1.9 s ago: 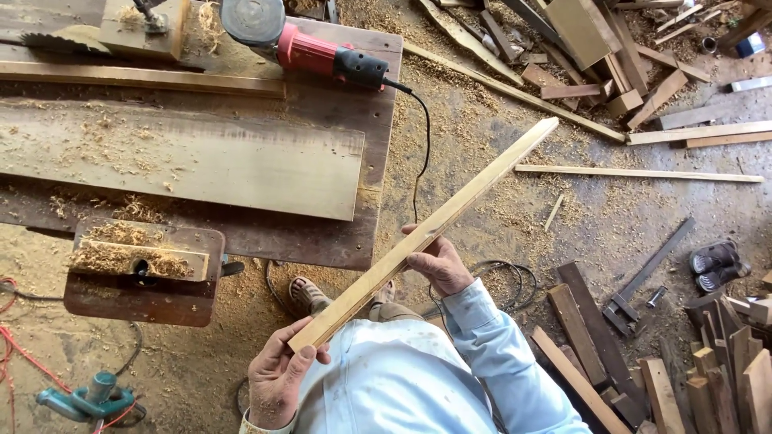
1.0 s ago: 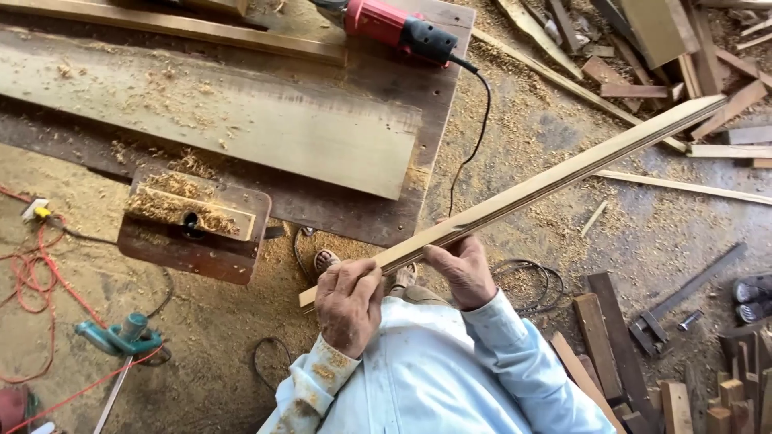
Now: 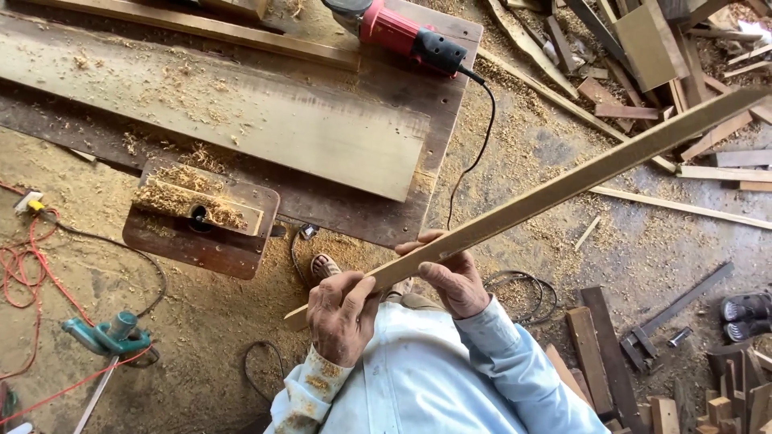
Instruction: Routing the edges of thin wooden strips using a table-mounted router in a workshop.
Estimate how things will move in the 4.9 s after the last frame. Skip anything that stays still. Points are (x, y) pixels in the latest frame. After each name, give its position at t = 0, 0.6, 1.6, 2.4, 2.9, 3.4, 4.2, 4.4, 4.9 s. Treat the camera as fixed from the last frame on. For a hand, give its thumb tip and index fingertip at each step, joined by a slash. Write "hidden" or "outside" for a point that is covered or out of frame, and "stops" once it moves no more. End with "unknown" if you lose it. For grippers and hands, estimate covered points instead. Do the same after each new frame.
long thin wooden strip with tapered end: (525, 207) (532, 215) (470, 146) (552, 208) (272, 240) (343, 282) (325, 265) (319, 263) (310, 262)
left hand: (381, 291)/(372, 277) (383, 308)/(371, 296) (390, 318)/(383, 287) (356, 306)/(348, 284) (375, 322)/(340, 260) (306, 278)/(304, 283) (262, 248)/(241, 250) (254, 246)/(231, 249) (243, 247)/(224, 248)
right hand: (422, 267)/(420, 239) (423, 290)/(410, 252) (434, 253)/(427, 248) (437, 259)/(433, 238) (426, 274)/(407, 258) (419, 296)/(432, 309) (401, 278)/(407, 291) (397, 278)/(404, 290) (384, 282)/(391, 295)

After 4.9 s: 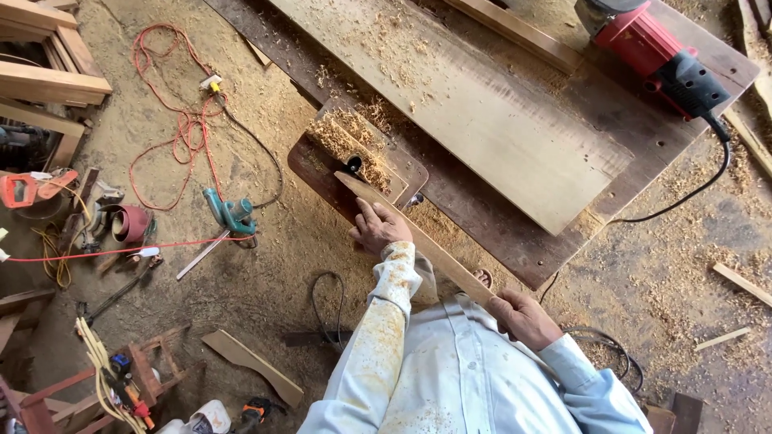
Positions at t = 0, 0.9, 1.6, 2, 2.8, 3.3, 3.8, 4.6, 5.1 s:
long thin wooden strip with tapered end: (427, 246) (416, 238) (406, 230) (397, 222) (369, 200) (353, 184) (333, 165) (336, 164) (348, 176)
left hand: (375, 205)/(358, 198) (364, 196)/(349, 190) (355, 189)/(340, 182) (346, 183)/(332, 175) (320, 161)/(308, 157) (306, 147)/(295, 142) (288, 131)/(279, 127) (338, 173)/(324, 167) (334, 171)/(319, 164)
right hand: (489, 298)/(490, 313) (479, 289)/(482, 304) (471, 280)/(474, 296) (461, 273)/(465, 288) (430, 249)/(435, 266) (415, 235)/(419, 245) (395, 219)/(403, 218) (390, 206)/(399, 208) (426, 238)/(434, 252)

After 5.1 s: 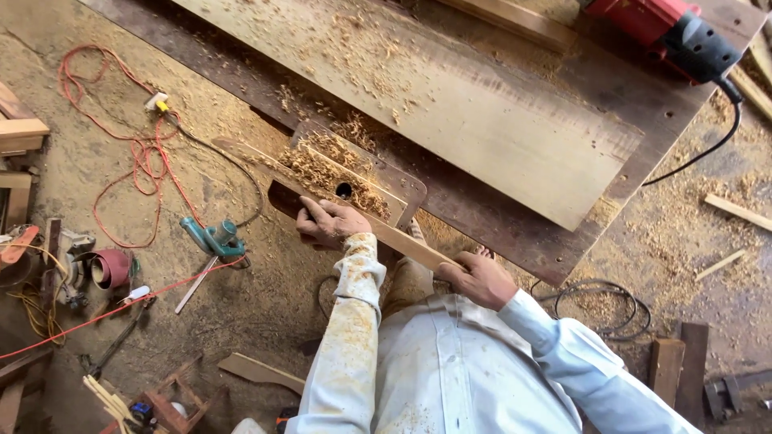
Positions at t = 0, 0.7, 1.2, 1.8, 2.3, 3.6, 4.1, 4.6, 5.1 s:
long thin wooden strip with tapered end: (338, 209) (322, 193) (303, 185) (301, 184) (307, 191) (362, 243) (348, 247) (367, 241) (356, 259)
left hand: (320, 203)/(302, 197) (300, 193)/(285, 187) (283, 182)/(266, 178) (281, 179)/(264, 175) (323, 203)/(300, 196) (249, 282)/(239, 285) (362, 247)/(327, 241) (370, 235)/(334, 231) (359, 256)/(325, 253)
right hand: (436, 265)/(445, 272) (417, 252)/(428, 266) (393, 237)/(408, 235) (392, 235)/(408, 231) (405, 251)/(418, 256) (487, 291)/(482, 275) (461, 300)/(466, 314) (480, 298)/(480, 315) (472, 312)/(478, 327)

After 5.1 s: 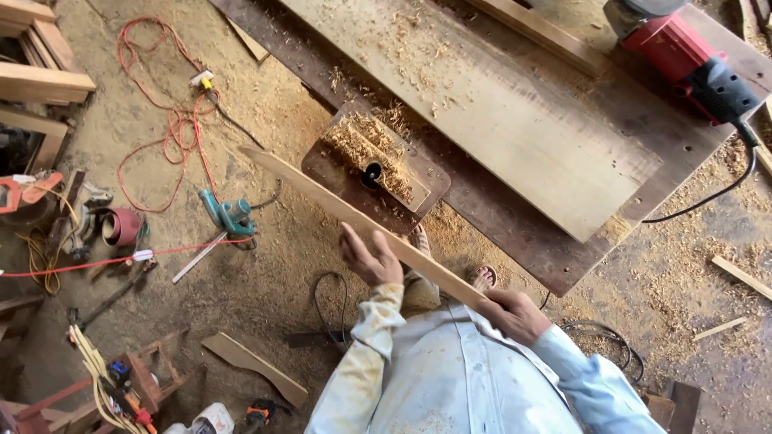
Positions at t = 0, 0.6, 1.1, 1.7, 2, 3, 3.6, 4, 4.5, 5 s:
long thin wooden strip with tapered end: (374, 233) (512, 318) (485, 282) (444, 246) (416, 223) (335, 158) (324, 150) (311, 140) stops
left hand: (376, 232)/(345, 223) (492, 304)/(485, 320) (462, 265)/(452, 276) (423, 229)/(405, 225) (393, 205)/(377, 201) (317, 145)/(302, 140) (308, 138)/(291, 132) (296, 130)/(280, 124) (310, 143)/(296, 138) (360, 178)/(341, 173)
right hand: (476, 301)/(480, 318) (628, 396)/(636, 414) (596, 372)/(586, 370) (548, 329)/(541, 331) (515, 300)/(509, 305) (431, 230)/(437, 245) (424, 226)/(433, 231) (414, 217)/(427, 219) (411, 213)/(429, 222) (408, 209)/(424, 219)

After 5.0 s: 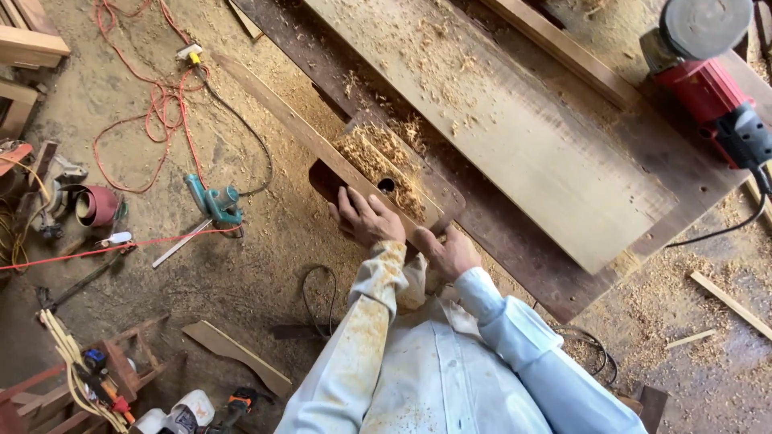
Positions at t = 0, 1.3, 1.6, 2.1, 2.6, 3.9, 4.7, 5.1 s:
long thin wooden strip with tapered end: (326, 152) (323, 150) (318, 142) (307, 134) (300, 131) (299, 124) (280, 106) (274, 99)
left hand: (371, 196)/(351, 188) (350, 178)/(331, 168) (344, 169)/(324, 159) (327, 156)/(308, 147) (344, 173)/(329, 165) (355, 183)/(338, 175) (335, 166)/(313, 157) (337, 152)/(309, 146)
right hand: (419, 231)/(432, 239) (440, 257)/(448, 279) (430, 248)/(440, 270) (424, 241)/(436, 241) (415, 235)/(427, 238) (413, 250)/(424, 251) (429, 276)/(435, 270) (434, 278)/(438, 273)

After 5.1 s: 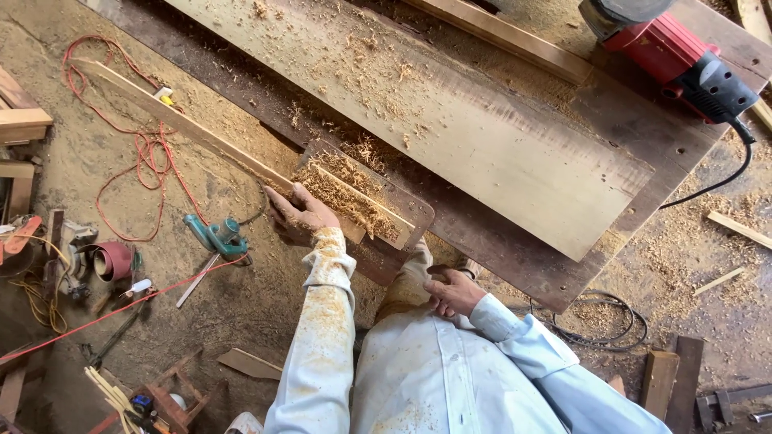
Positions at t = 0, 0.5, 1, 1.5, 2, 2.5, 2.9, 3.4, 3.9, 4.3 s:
long thin wooden strip with tapered end: (220, 146) (219, 145) (211, 140) (179, 195) (299, 338) (304, 327) (243, 304) (510, 315) (581, 359) (629, 382)
left hand: (296, 181)/(267, 182) (292, 180)/(269, 173) (276, 175)/(267, 169) (249, 234)/(213, 229) (329, 363)/(323, 362) (329, 352)/(320, 348) (301, 350)/(303, 353) (371, 433)/(384, 394) outside/(383, 407) (399, 415)/(400, 391)
right hand: (421, 285)/(428, 276) (428, 284)/(435, 279) (445, 287)/(449, 282) (465, 296)/(465, 294) (382, 248)/(373, 218) (433, 146)/(437, 141) (497, 224)/(509, 202) (498, 333)/(476, 280) (689, 311)/(653, 299) (729, 353)/(722, 321)

